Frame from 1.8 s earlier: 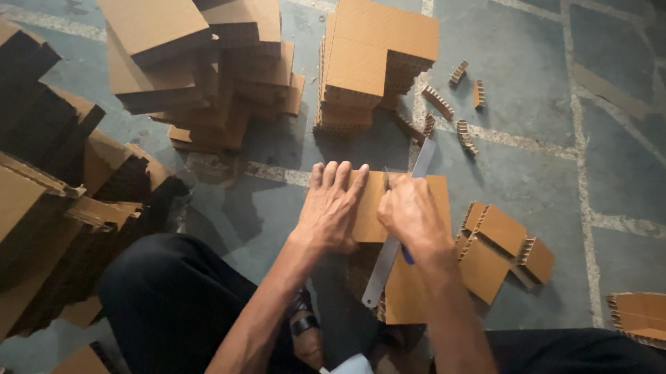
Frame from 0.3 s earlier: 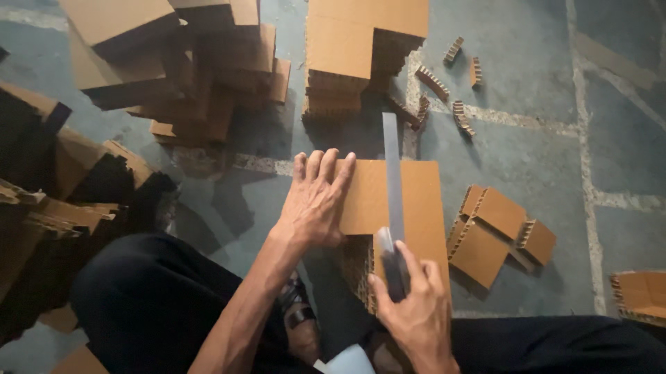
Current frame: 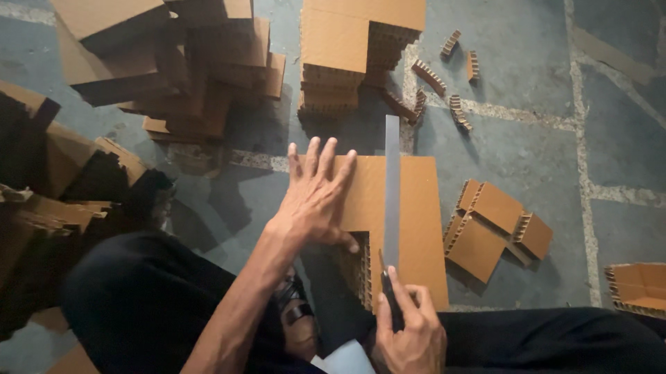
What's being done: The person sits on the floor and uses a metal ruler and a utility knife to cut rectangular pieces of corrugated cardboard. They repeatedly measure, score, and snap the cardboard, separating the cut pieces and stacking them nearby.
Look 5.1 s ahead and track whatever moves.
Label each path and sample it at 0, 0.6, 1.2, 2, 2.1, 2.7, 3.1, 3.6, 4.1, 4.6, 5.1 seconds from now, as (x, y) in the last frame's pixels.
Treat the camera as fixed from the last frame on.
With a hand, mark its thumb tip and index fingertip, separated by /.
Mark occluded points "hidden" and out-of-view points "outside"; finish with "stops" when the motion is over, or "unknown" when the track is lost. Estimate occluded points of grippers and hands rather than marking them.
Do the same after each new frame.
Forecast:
utility knife with blue end: (391, 297) (417, 335) (398, 317) (417, 335) (424, 334) stops
left hand: (352, 254)/(352, 152) (376, 263)/(389, 169) (373, 262)/(384, 168) (373, 262)/(389, 173) (373, 261)/(389, 173) (373, 261)/(390, 176) (373, 259)/(360, 152) (374, 260)/(353, 150) (375, 260)/(374, 158) (374, 260)/(379, 166) (375, 258)/(379, 168)
right hand: (381, 299)/(393, 268) (427, 325)/(419, 315) (380, 302)/(400, 276) (391, 314)/(398, 306) stops

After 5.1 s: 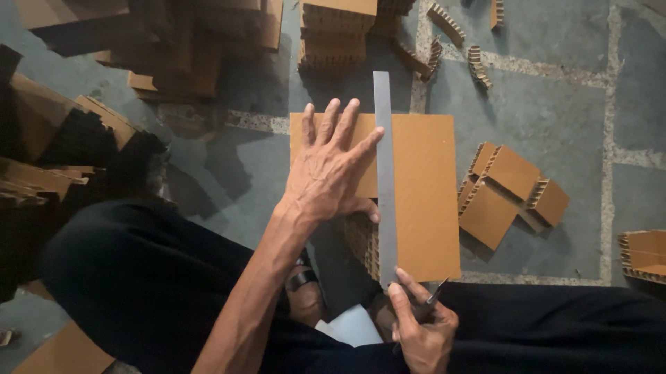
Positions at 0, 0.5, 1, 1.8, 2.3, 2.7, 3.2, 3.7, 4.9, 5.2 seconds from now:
metal ruler: (386, 182) (383, 185) (387, 183) (399, 179) (396, 169) (393, 167) (382, 153) (382, 151) (393, 177) (397, 183)
utility knife with blue end: (427, 306) (424, 306) (425, 305) (422, 300) (441, 269) (411, 179) (406, 156) (408, 154) (397, 325) (429, 303)
right hand: (393, 290)/(398, 273) (390, 292)/(396, 273) (391, 291)/(396, 273) (391, 291)/(398, 274) (427, 276)/(427, 251) (409, 171)/(419, 145) (400, 142)/(404, 121) (400, 146)/(401, 122) (411, 329)/(419, 309) (400, 298)/(418, 296)

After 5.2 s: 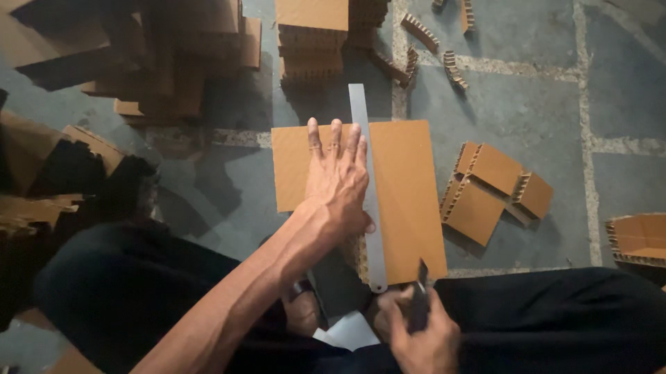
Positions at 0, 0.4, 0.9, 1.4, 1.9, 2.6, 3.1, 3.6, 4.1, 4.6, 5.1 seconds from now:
metal ruler: (370, 189) (382, 200) (366, 193) stops
utility knife with blue end: (419, 303) (458, 312) (478, 312) (385, 167) (379, 159) (394, 166) (401, 268) (403, 308) (393, 323) (375, 181) (365, 162)
left hand: (366, 234)/(359, 137) (345, 229)/(347, 127) (337, 213)/(344, 126) (346, 212)/(341, 124) (342, 211)/(338, 123) (343, 211)/(339, 123) (340, 209)/(342, 122) (339, 209)/(340, 124) (341, 211)/(340, 124) (338, 213)/(327, 121) (339, 211)/(324, 118)
right hand: (392, 301)/(409, 298) (426, 291)/(444, 298) (454, 297)/(465, 283) (380, 160)/(388, 135) (374, 152)/(380, 127) (383, 147)/(375, 133) (396, 268)/(392, 247) (397, 310)/(397, 277) (389, 321)/(393, 299) (371, 180)/(380, 153) (358, 151)/(361, 126)

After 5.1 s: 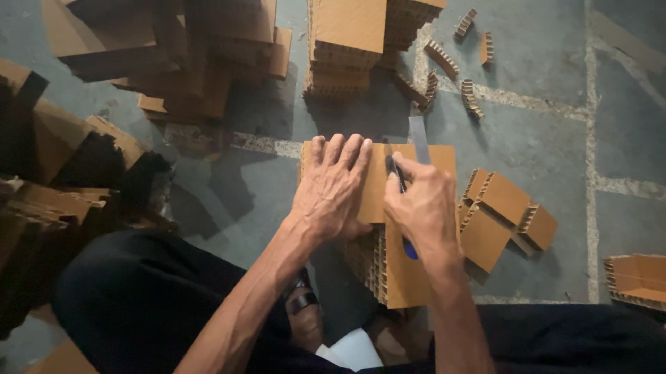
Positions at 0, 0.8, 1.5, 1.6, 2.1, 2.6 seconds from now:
metal ruler: (420, 143) (420, 143) (439, 229) (466, 222) (435, 214) (438, 146)
utility knife with blue end: (399, 187) (402, 303) (479, 335) (481, 337) (465, 305) (421, 184)
L-shaped cardboard piece: (377, 203) (377, 203) (412, 213) (406, 205) (398, 199) (386, 197)
left hand: (365, 231)/(362, 140) (360, 242)/(364, 140) (384, 255)/(353, 151) (400, 278)/(335, 178) (386, 324)/(376, 216) (390, 317)/(385, 211)
right hand: (394, 176)/(398, 152) (402, 298)/(398, 269) (451, 319)/(457, 307) (452, 325)/(456, 308) (445, 300)/(455, 282) (417, 170)/(425, 153)

